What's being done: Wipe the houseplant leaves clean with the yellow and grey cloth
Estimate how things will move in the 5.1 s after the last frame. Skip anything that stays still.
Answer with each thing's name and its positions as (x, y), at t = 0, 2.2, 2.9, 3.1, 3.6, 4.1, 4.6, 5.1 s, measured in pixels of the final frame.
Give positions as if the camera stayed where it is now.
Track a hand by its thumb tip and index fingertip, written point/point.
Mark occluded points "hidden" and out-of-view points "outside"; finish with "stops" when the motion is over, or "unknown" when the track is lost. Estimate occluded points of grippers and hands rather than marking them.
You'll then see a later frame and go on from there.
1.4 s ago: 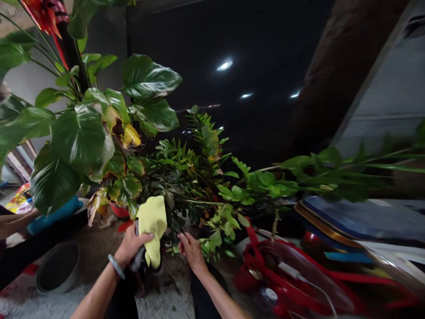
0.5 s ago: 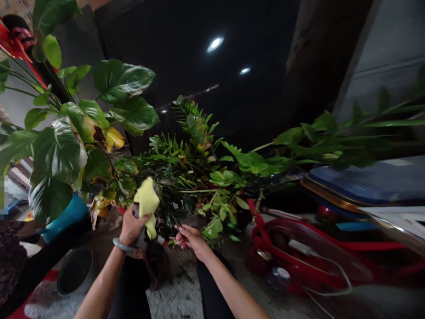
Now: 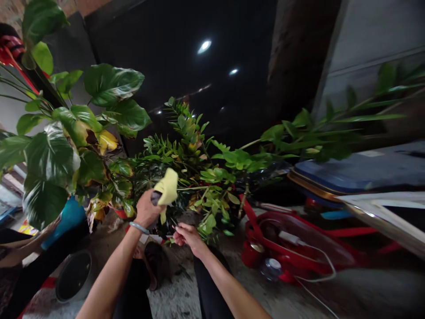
yellow and grey cloth: (165, 191) (149, 236) (128, 185) (164, 200) (174, 199) (167, 196) (145, 208) (138, 218)
left hand: (166, 214)/(163, 203) (146, 239)/(142, 233) (137, 198)/(131, 194) (159, 216)/(156, 204) (167, 210)/(166, 199) (162, 210)/(160, 198) (139, 219)/(136, 207) (135, 227)/(129, 222)
right hand: (173, 228)/(175, 232) (175, 228)/(176, 228) (176, 227)/(175, 229) (175, 228)/(176, 231) (175, 226)/(176, 230) (175, 227)/(175, 230) (183, 229)/(183, 233) (211, 272)/(208, 267)

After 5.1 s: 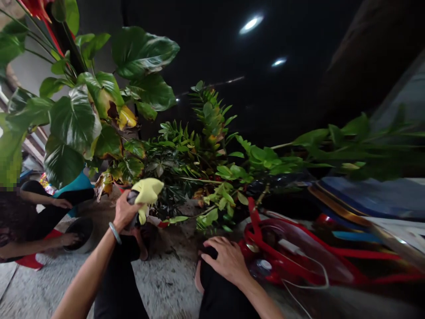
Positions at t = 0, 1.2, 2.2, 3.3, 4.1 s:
yellow and grey cloth: (145, 195) (177, 167) (145, 162) (164, 182) (177, 212)
left hand: (141, 202)/(136, 197) (170, 178)/(168, 167) (141, 178)/(136, 169) (158, 194)/(153, 182) (169, 219)/(166, 208)
right hand: (205, 254)/(202, 249) (211, 245)/(210, 249) (211, 245)/(211, 248) (220, 250)/(220, 253) (220, 250)/(219, 253)

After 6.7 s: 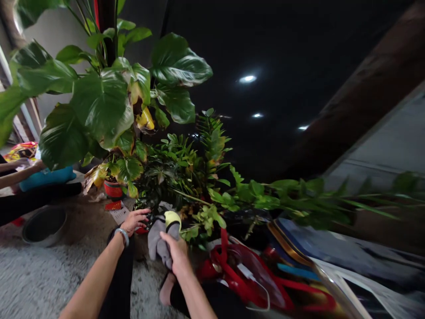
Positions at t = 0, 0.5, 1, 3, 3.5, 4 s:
yellow and grey cloth: (163, 235) (159, 233) (149, 222) (164, 224) (154, 208) (161, 214)
left hand: (148, 217)/(149, 212) (140, 212)/(141, 206) (139, 216)/(142, 208) (140, 214)/(141, 207) (148, 214)/(149, 208) unknown
right hand: (164, 226)/(167, 230) (159, 223)/(160, 226) (149, 225)/(151, 221) (166, 221)/(167, 223) (153, 214)/(155, 213) (153, 222)/(156, 221)

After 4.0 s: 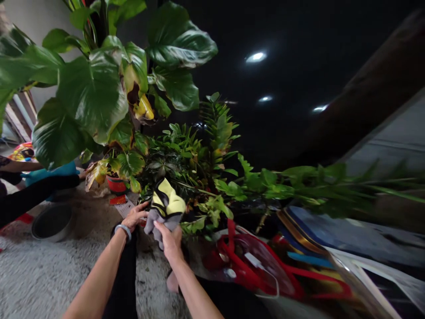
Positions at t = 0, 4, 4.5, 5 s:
yellow and grey cloth: (164, 208) (164, 225) (161, 212) (166, 218)
right hand: (156, 217)/(160, 216) (161, 226)/(163, 229) (158, 223)/(160, 219) (163, 225)/(164, 224)

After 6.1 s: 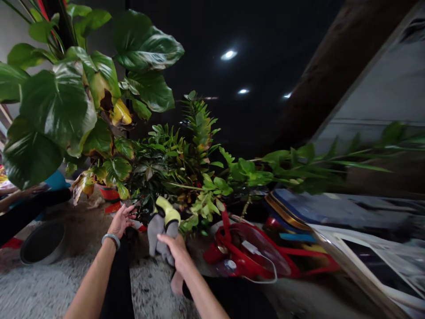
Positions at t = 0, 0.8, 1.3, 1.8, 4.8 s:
yellow and grey cloth: (163, 227) (179, 195) (160, 228) (150, 232) (154, 210)
right hand: (160, 232)/(163, 234) (166, 209)/(172, 204) (156, 237)/(159, 236) (148, 245)/(150, 238) (148, 227)/(151, 220)

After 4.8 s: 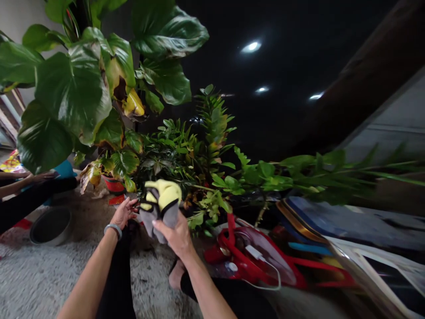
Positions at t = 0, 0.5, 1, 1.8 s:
yellow and grey cloth: (161, 206) (153, 205) (154, 205) (182, 199)
right hand: (154, 222)/(157, 214) (150, 220)/(152, 212) (154, 220)/(156, 212) (171, 210)/(177, 208)

